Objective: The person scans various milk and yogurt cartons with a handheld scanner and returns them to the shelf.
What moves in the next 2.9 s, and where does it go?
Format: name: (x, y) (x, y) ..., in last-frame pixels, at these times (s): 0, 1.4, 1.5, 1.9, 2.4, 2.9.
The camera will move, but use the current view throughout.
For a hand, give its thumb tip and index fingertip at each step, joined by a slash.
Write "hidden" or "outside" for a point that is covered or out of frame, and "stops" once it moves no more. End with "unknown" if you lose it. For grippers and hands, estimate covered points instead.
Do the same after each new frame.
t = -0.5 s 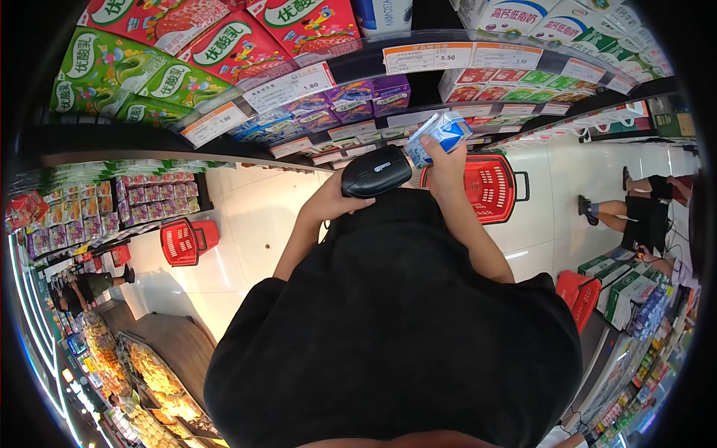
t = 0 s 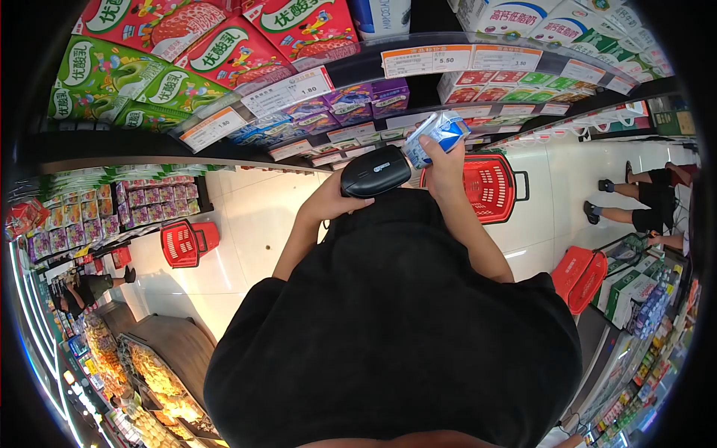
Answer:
blue and white yogurt carton: (437, 137) (435, 138) (433, 139) (499, 120) outside outside
right hand: (422, 138)/(431, 122) (421, 139)/(429, 123) (416, 141)/(427, 129) (484, 129)/(569, 115) (399, 17)/outside outside

